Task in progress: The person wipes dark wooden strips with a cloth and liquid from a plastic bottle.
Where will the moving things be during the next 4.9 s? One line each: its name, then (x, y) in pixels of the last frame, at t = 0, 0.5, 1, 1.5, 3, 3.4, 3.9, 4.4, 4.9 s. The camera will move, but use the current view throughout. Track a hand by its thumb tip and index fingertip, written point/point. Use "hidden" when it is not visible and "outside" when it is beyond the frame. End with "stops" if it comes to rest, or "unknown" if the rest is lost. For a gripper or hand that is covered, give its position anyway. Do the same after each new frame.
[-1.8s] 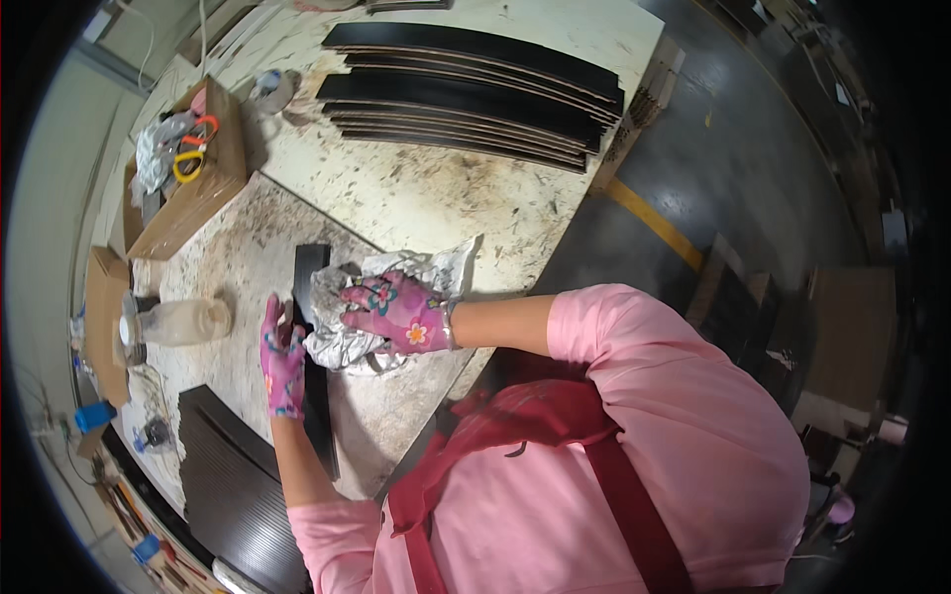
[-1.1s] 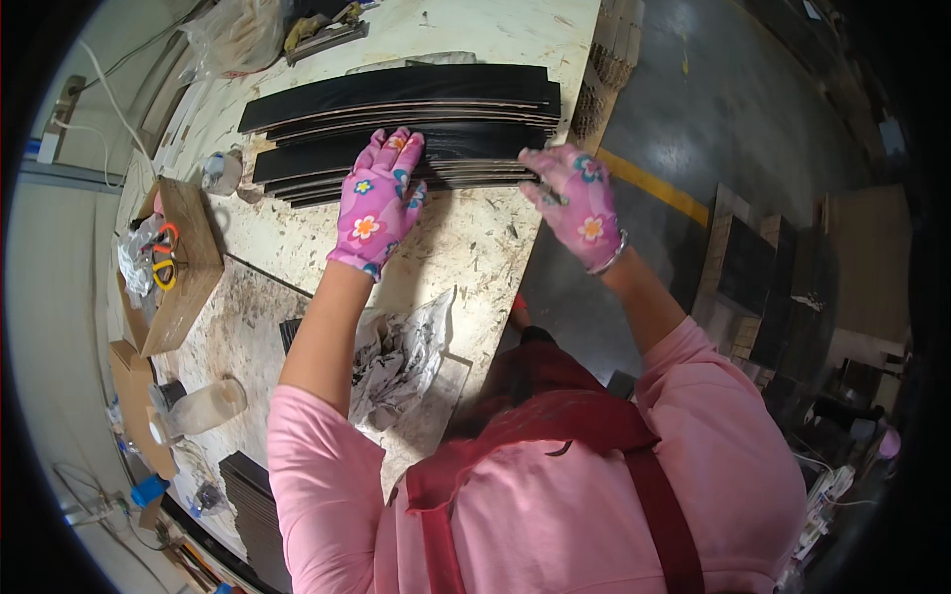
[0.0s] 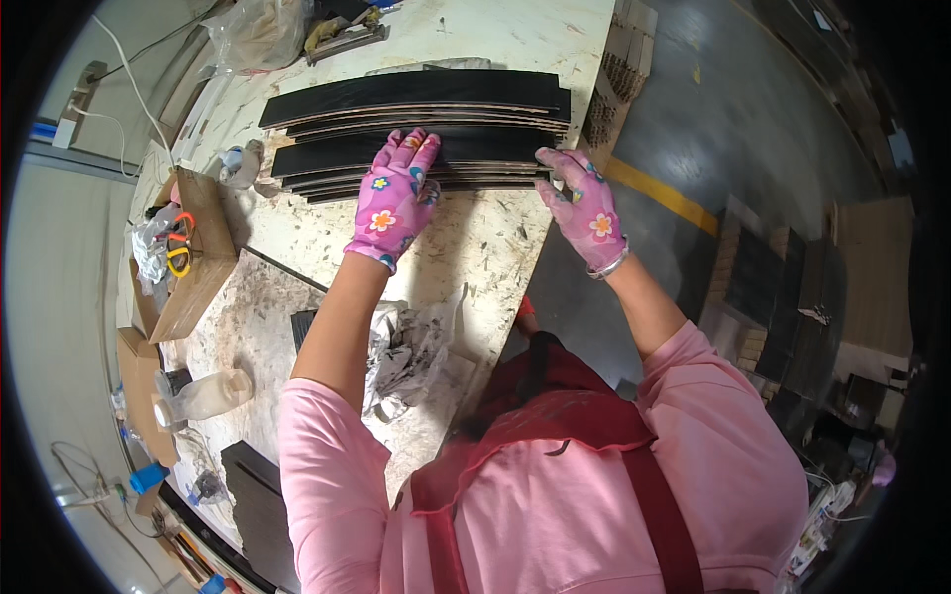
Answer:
stained white cloth: (407, 358) (407, 358) (407, 358) (407, 358) (309, 294) (308, 322) (347, 416) (350, 324) (388, 257)
dark wooden strip: (302, 328) (302, 328) (302, 328) (302, 328) (354, 412) (351, 413) (344, 406) (336, 429) (325, 430)
left hand: (430, 184)/(434, 136) (429, 188)/(436, 137) (429, 188)/(436, 137) (363, 209)/(359, 177) (391, 477)/(354, 480) (391, 482)/(356, 483) (401, 482)/(355, 490) (348, 419)/(320, 396) (244, 404)/(205, 414)
right hand: (541, 184)/(544, 157) (542, 173)/(545, 154) (541, 181)/(546, 168) (467, 259)/(478, 251) (301, 290)/(286, 281) (297, 305)/(279, 294) (347, 413)/(321, 408) (333, 343)/(337, 282) (363, 254)/(369, 239)

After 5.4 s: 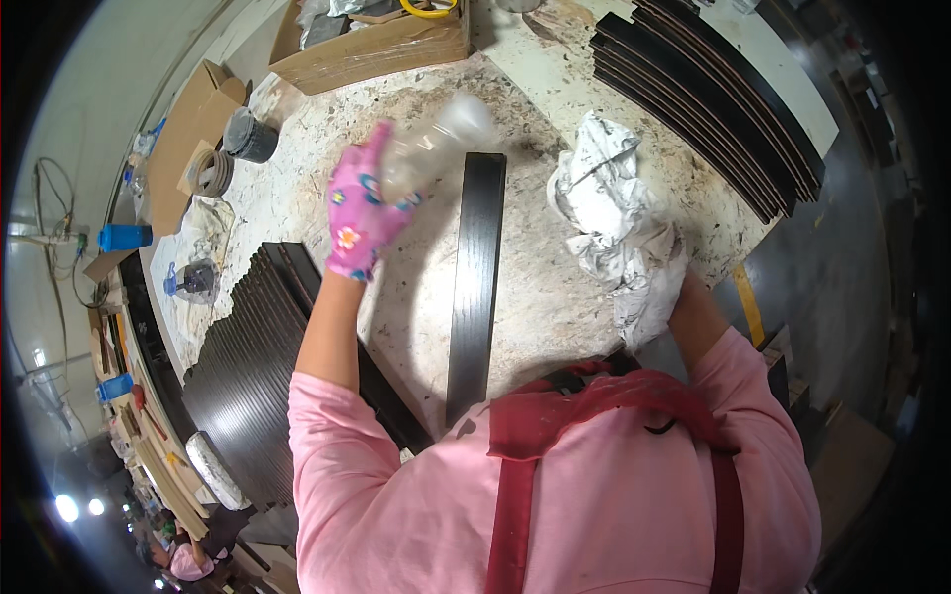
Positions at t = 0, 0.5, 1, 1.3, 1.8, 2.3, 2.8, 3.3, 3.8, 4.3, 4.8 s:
stained white cloth: (614, 220) (587, 255) (585, 263) (564, 247) (595, 124) (502, 161) (517, 161) (508, 148) (504, 175) (506, 124) (537, 104)
clear plastic bottle with white cap: (419, 154) (447, 233) (453, 233) (430, 190) (295, 166) stops
dark wooden strip: (475, 282) (475, 282) (475, 282) (475, 282) (475, 282) (478, 281) (483, 279) (477, 284) (479, 284) (467, 292) (471, 316)
left hand: (416, 188)/(381, 123) (422, 238)/(465, 189) (431, 227)/(479, 187) (422, 212)/(408, 153) (353, 188)/(296, 194) (483, 246)/(453, 209) (483, 242)/(455, 205) (479, 245)/(453, 207) (479, 241)/(452, 206) (450, 264)/(416, 239) (480, 441)/(434, 442)
right hand: (624, 185)/(599, 178) (585, 228)/(557, 227) (597, 235)/(570, 240) (580, 220)/(554, 215) (576, 119)/(586, 103) (505, 157)/(488, 130) (503, 138)/(495, 118) (505, 137)/(494, 115) (493, 146)/(485, 139) (469, 89)/(467, 73) (525, 86)/(512, 82)

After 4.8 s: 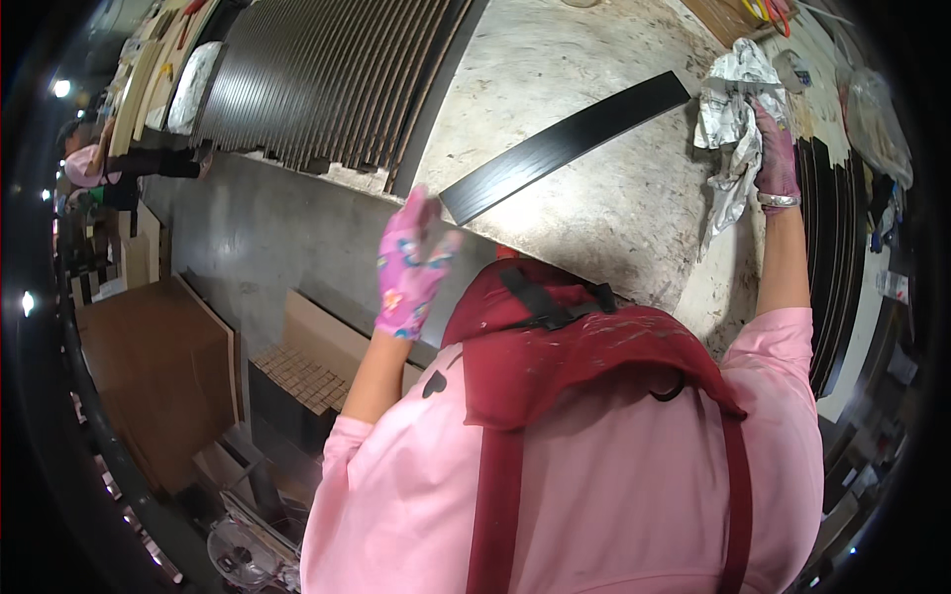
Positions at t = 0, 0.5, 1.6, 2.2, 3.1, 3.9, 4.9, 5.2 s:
stained white cloth: (736, 122) (728, 121) (657, 61) (676, 91) (645, 66) (748, 180) (646, 149) (650, 141)
dark wooden strip: (565, 143) (556, 151) (523, 157) (805, 224) (827, 268) stops
dark wooden strip: (440, 82) (440, 82) (440, 82) (440, 82) (490, 78) (624, 130) (613, 117) (595, 102)
left hand: (445, 234)/(416, 191) (467, 197)/(519, 212) (379, 251)/(421, 258) (440, 101)/(432, 47) (438, 112)/(449, 79) (498, 144)/(490, 99) (479, 169)/(491, 117) (465, 157)/(471, 109)
right hand: (750, 99)/(741, 92) (744, 96)/(735, 84) (642, 102)/(648, 51) (781, 268)/(822, 254) (609, 97)/(638, 65) (736, 184)/(760, 174) (591, 172)/(602, 164) (608, 147)/(633, 110)

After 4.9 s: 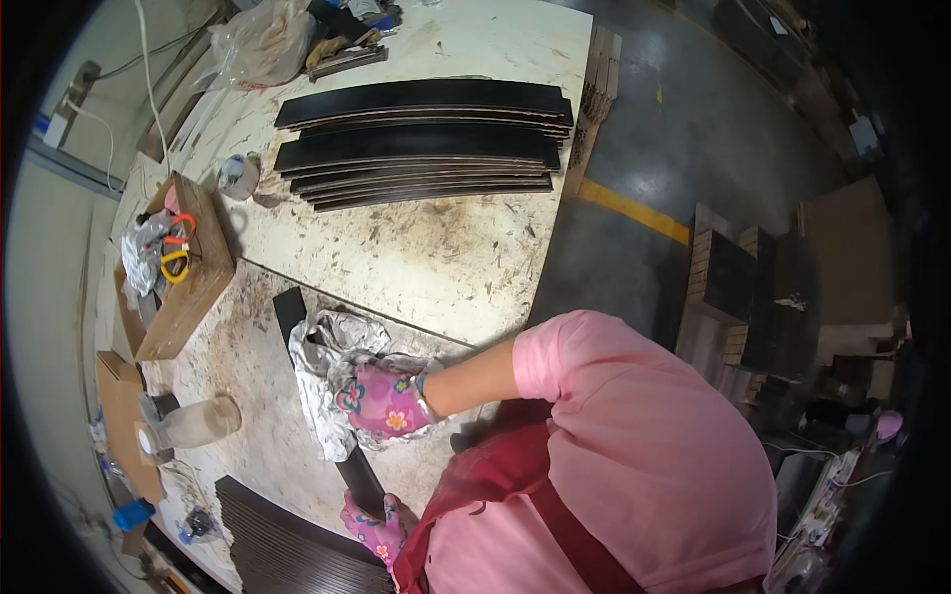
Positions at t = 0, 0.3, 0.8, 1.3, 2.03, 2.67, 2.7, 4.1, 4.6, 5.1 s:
stained white cloth: (345, 374) (336, 374) (320, 383) (328, 356) (301, 265) (294, 285) (288, 287) (303, 380) (300, 372) (281, 349)
dark wooden strip: (324, 408) (317, 412) (311, 418) (326, 412) (322, 412) (322, 430) (318, 434) (333, 430) stops
left hand: (389, 499)/(345, 491) (382, 503)/(342, 496) (377, 509)/(340, 502) (387, 498)/(347, 498) (401, 492)/(355, 492) (416, 515)/(376, 509) (407, 513)/(367, 507) (362, 435)/(318, 428) stops
right hand: (376, 424)/(368, 411) (351, 409)/(314, 390) (331, 404)/(309, 381) (340, 367)/(316, 342) (281, 254)/(271, 231) (294, 266)/(284, 234) (290, 266)/(282, 234) (321, 405)/(303, 400) (316, 390)/(300, 388) (300, 378)/(291, 375)

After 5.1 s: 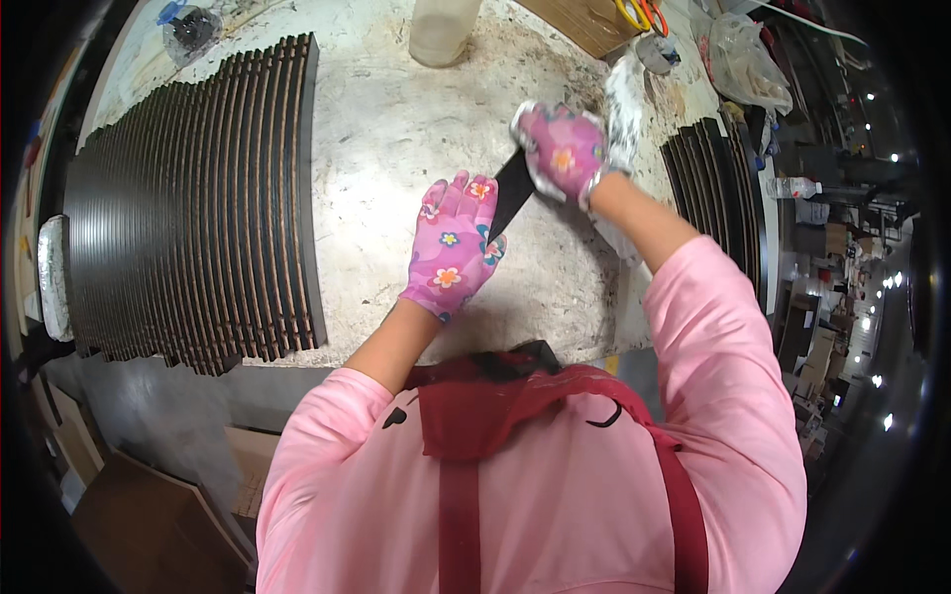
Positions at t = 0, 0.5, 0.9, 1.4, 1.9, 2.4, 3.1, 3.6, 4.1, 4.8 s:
stained white cloth: (591, 141) (628, 163) (614, 158) (611, 162) (600, 165) (619, 167) (620, 178) (599, 210) (639, 212) (589, 166)
clear plastic bottle with white cap: (443, 27) (443, 27) (443, 27) (443, 27) (443, 27) (443, 27) (557, 109) (573, 98) (495, 12) (417, 1)
left hand: (499, 238)/(491, 184) (495, 236)/(489, 184) (489, 239)/(491, 183) (492, 238)/(491, 184) (494, 237)/(490, 185) (475, 203)/(454, 144) (510, 118)/(555, 66) (510, 87)/(588, 71) (477, 49)/outside (502, 219)/(516, 174)
right hand: (532, 152)/(529, 140) (583, 126)/(588, 112) (577, 117)/(582, 108) (578, 115)/(580, 104) (572, 119)/(574, 110) (626, 110)/(622, 104) (642, 155)/(624, 133) (624, 182)/(613, 164) (671, 194)/(656, 175) (559, 133)/(562, 118)

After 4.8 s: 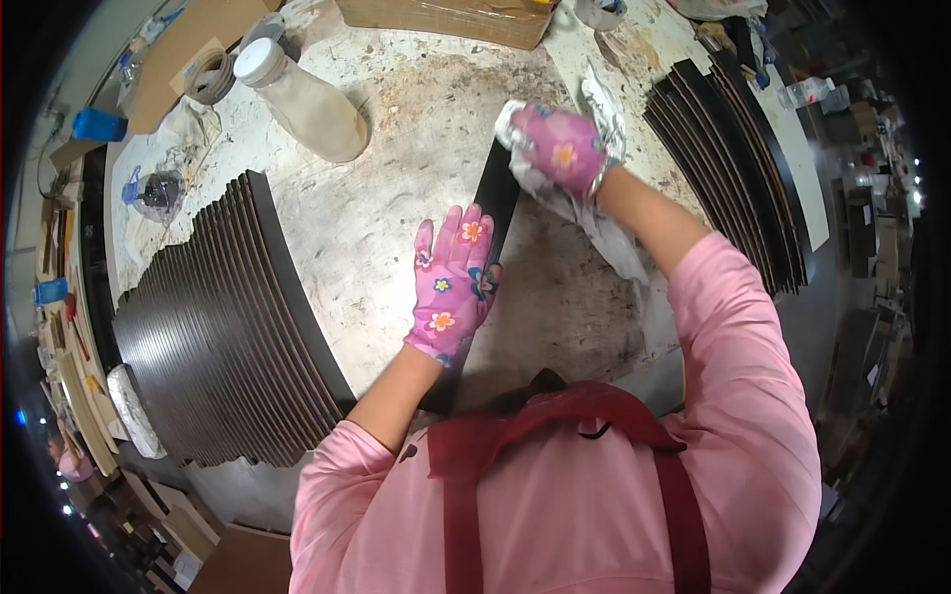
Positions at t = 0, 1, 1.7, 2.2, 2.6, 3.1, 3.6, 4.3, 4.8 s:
stained white cloth: (568, 175) (571, 173) (593, 156) (591, 184) (560, 155) (523, 188) (558, 113) (501, 329) (557, 289)
dark wooden strip: (477, 260) (478, 258) (477, 266) (464, 289) (459, 282) (442, 296) (442, 299) (413, 297) (410, 272)
left hand: (492, 268)/(488, 221) (493, 265)/(489, 218) (489, 262)/(486, 216) (442, 395)/(382, 375) (446, 380)/(405, 363) (408, 388)/(452, 373) (406, 415)/(442, 396) (399, 376)/(448, 370) (402, 450)/(416, 413)
right hand: (521, 153)/(522, 134) (541, 138)/(535, 125) (553, 114)/(548, 102) (542, 145)/(530, 116) (506, 134)/(497, 118) (519, 193)/(507, 170) (507, 77)/(500, 65) (466, 406)/(438, 390) (525, 322)/(486, 265)

